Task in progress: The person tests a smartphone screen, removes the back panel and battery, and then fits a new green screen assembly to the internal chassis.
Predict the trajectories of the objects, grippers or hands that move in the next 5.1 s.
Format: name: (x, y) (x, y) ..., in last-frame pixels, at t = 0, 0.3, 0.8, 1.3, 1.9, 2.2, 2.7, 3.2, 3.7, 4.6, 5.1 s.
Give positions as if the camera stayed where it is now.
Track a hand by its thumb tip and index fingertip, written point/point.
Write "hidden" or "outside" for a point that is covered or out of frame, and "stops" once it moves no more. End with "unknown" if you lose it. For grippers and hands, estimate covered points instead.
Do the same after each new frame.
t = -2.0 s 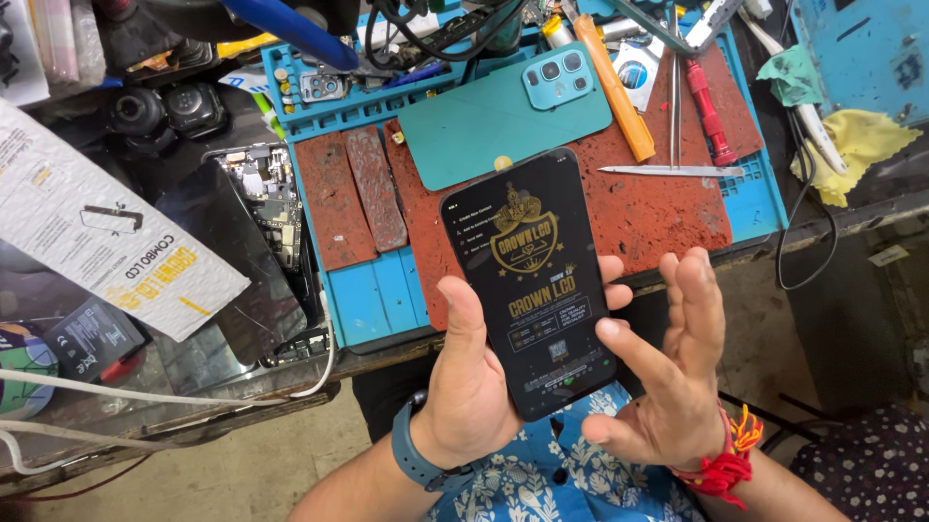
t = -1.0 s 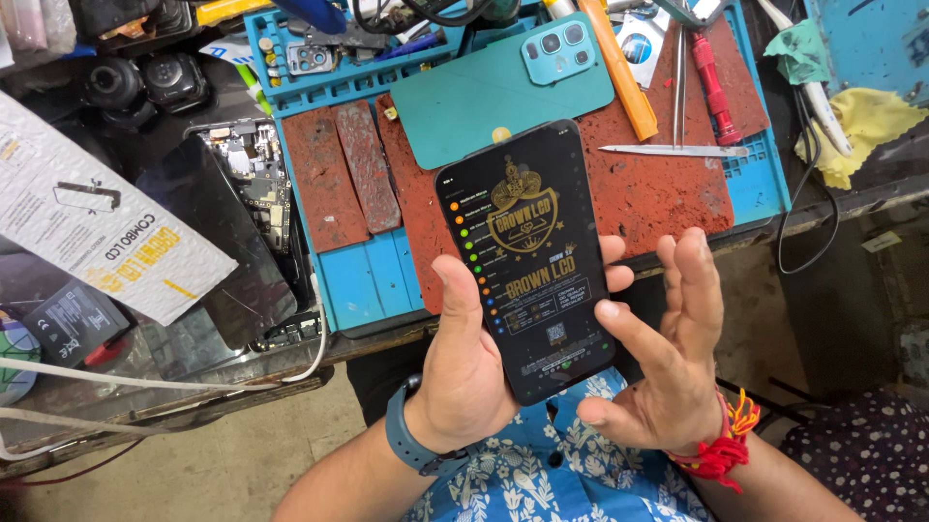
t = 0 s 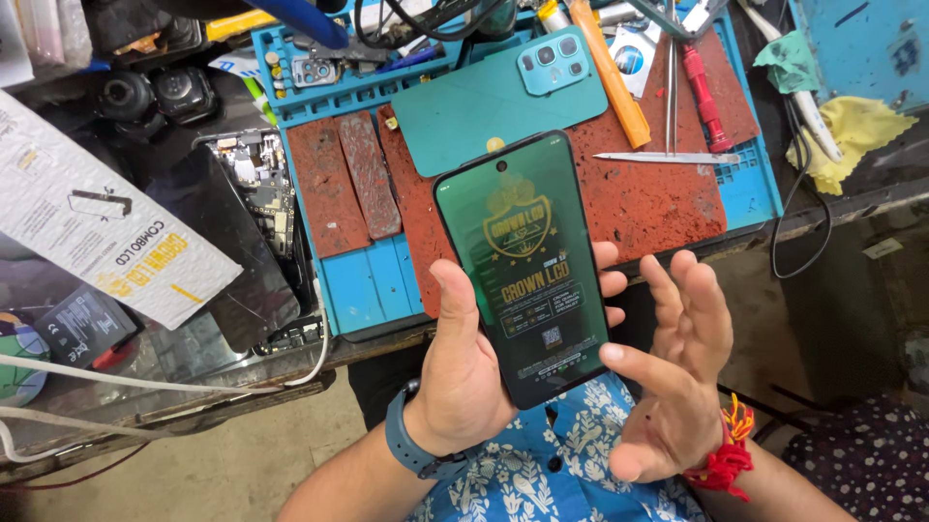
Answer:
smartphone with open back: (523, 270) (517, 267) (384, 300) (360, 310) (416, 323) (435, 329) (450, 342) (457, 345) (470, 340) (470, 327) (462, 355)
left hand: (430, 263)/(581, 237) (423, 259)/(573, 232) (285, 309)/(416, 248) (376, 327)/(408, 272) (403, 340)/(463, 288) (427, 342)/(461, 308) (445, 356)/(473, 316) (453, 361)/(479, 316) (466, 357)/(488, 313) (475, 347)/(492, 304) (449, 320)/(463, 308)
right hand: (631, 469)/(607, 351) (627, 456)/(611, 343) (614, 287)/(641, 249) (541, 208)/(545, 189) (558, 303)/(538, 295) (519, 343)/(499, 346) (524, 355)/(514, 357) (533, 364)/(529, 365) (542, 356)/(534, 355) (533, 370)/(525, 339) (540, 381)/(520, 360)

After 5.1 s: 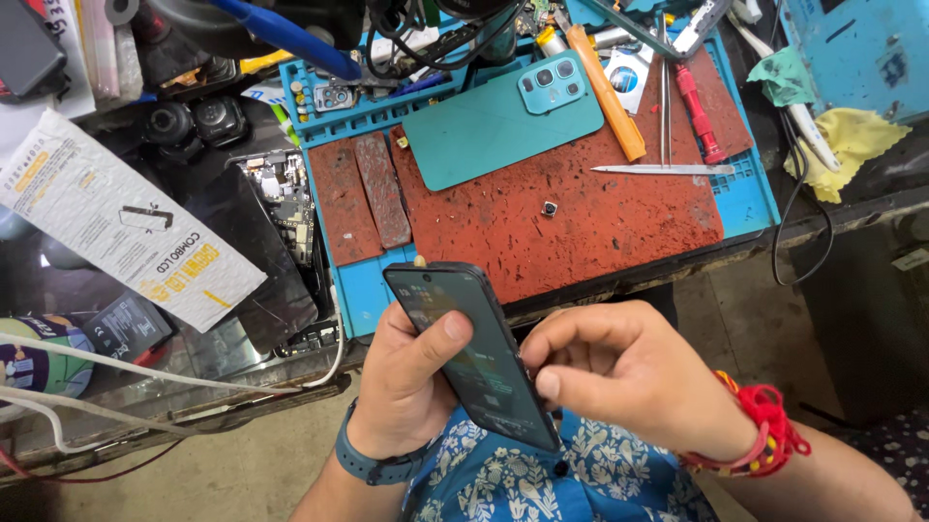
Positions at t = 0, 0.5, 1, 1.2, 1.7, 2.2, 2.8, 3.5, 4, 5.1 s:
smartphone with open back: (472, 355) (476, 359) (479, 359) (478, 358) (479, 362) (483, 346) (497, 295) (549, 305) (550, 315) (526, 382)
left hand: (459, 321)/(473, 312) (471, 330)/(485, 316) (475, 331)/(488, 309) (473, 327)/(488, 308) (488, 381)/(476, 328) (464, 398)/(456, 365) (470, 337)/(490, 299) (504, 354)/(516, 313) (536, 354)/(535, 327) (464, 370)/(587, 367)
right hand: (545, 381)/(526, 362) (544, 380)/(536, 377) (551, 379)/(543, 377) (545, 373)/(536, 370) (524, 408)/(511, 380) (550, 361)/(544, 298) (567, 188)/(574, 176) (728, 314)/(690, 226) (583, 367)/(567, 313) (613, 375)/(609, 350)

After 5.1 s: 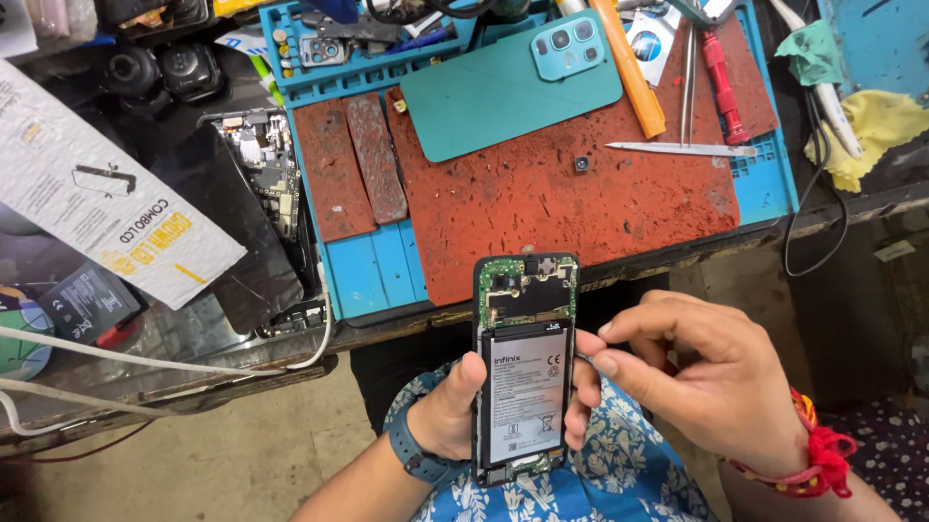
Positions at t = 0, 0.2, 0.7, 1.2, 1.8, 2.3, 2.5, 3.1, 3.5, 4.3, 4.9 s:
smartphone with open back: (524, 368) (527, 370) (525, 372) (527, 364) (514, 354) (519, 362) (534, 344) (530, 373) (525, 398) stops
left hand: (460, 356)/(587, 352) (466, 358)/(584, 359) (468, 361)/(591, 355) (499, 386)/(589, 327) (467, 362)/(585, 315) (476, 374)/(584, 327) (573, 402)/(553, 294) (528, 343)/(534, 311) (516, 355)/(529, 338) (531, 379)/(537, 361) (533, 378)/(539, 364)
right hand: (614, 361)/(611, 336) (606, 359)/(602, 337) (603, 357)/(596, 328) (610, 364)/(608, 326) (612, 369)/(603, 326) (613, 372)/(599, 334) (589, 413)/(580, 363) (583, 437)/(564, 356) (585, 416)/(559, 391) (585, 423)/(579, 421) (587, 420)/(579, 419)

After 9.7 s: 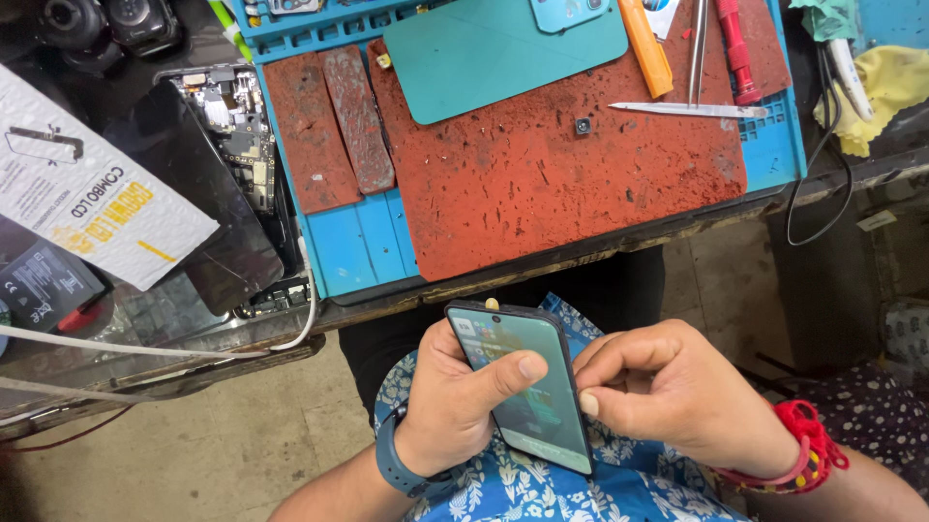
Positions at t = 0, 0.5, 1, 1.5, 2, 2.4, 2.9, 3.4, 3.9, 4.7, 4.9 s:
smartphone with open back: (521, 386) (523, 385) (536, 355) (559, 314) (583, 291) (585, 290) (578, 293) (536, 371) (551, 379) (550, 372) (550, 369)
left hand: (531, 364)/(536, 342) (534, 362)/(538, 337) (505, 316)/(533, 290) (604, 409)/(527, 256) (522, 352)/(533, 265) (527, 360)/(543, 268) (508, 350)/(526, 256) (498, 384)/(589, 303) (531, 397)/(607, 340) (529, 379)/(618, 325) (529, 377)/(616, 325)
right hand: (587, 405)/(581, 405) (595, 401)/(583, 400) (590, 401)/(573, 352) (597, 404)/(599, 341) (622, 308)/(607, 273) (611, 285)/(595, 262) (655, 307)/(617, 270) (605, 360)/(593, 342) (595, 341)/(601, 321) (599, 348)/(605, 326) (593, 357)/(604, 311)

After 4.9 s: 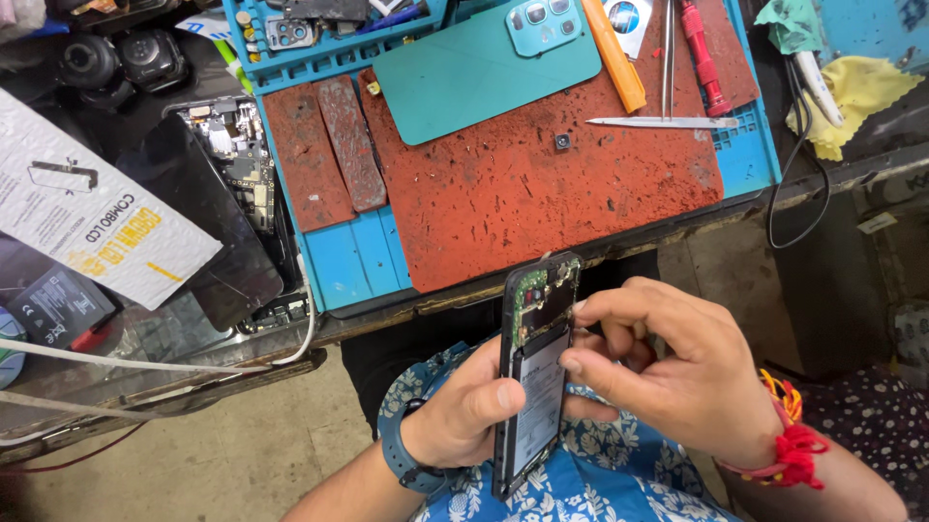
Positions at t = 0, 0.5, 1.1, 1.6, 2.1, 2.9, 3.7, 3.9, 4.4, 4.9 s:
smartphone with open back: (534, 374) (536, 375) (483, 336) (480, 331) (491, 330) (423, 325) (390, 251) (398, 250) (406, 255) (411, 259)
flat metal pry tool: (662, 122) (662, 122) (662, 122) (662, 122) (662, 122) (662, 122) (745, 129) (811, 234) (640, 328) (640, 343)
left hand: (508, 380)/(598, 331) (510, 391)/(587, 330) (435, 345)/(533, 256) (482, 360)/(508, 251) (520, 385)/(492, 254) (428, 365)/(429, 240) (373, 263)/(378, 173) (393, 266)/(390, 174) (415, 281)/(396, 181) (433, 301)/(397, 187)
right hand: (577, 362)/(585, 316) (581, 353)/(583, 318) (563, 387)/(567, 366) (547, 436)/(530, 385) (554, 432)/(533, 330) (660, 201)/(663, 158) (740, 176)/(745, 121) (672, 264)/(688, 256) (563, 336)/(574, 323) (554, 346)/(564, 332)

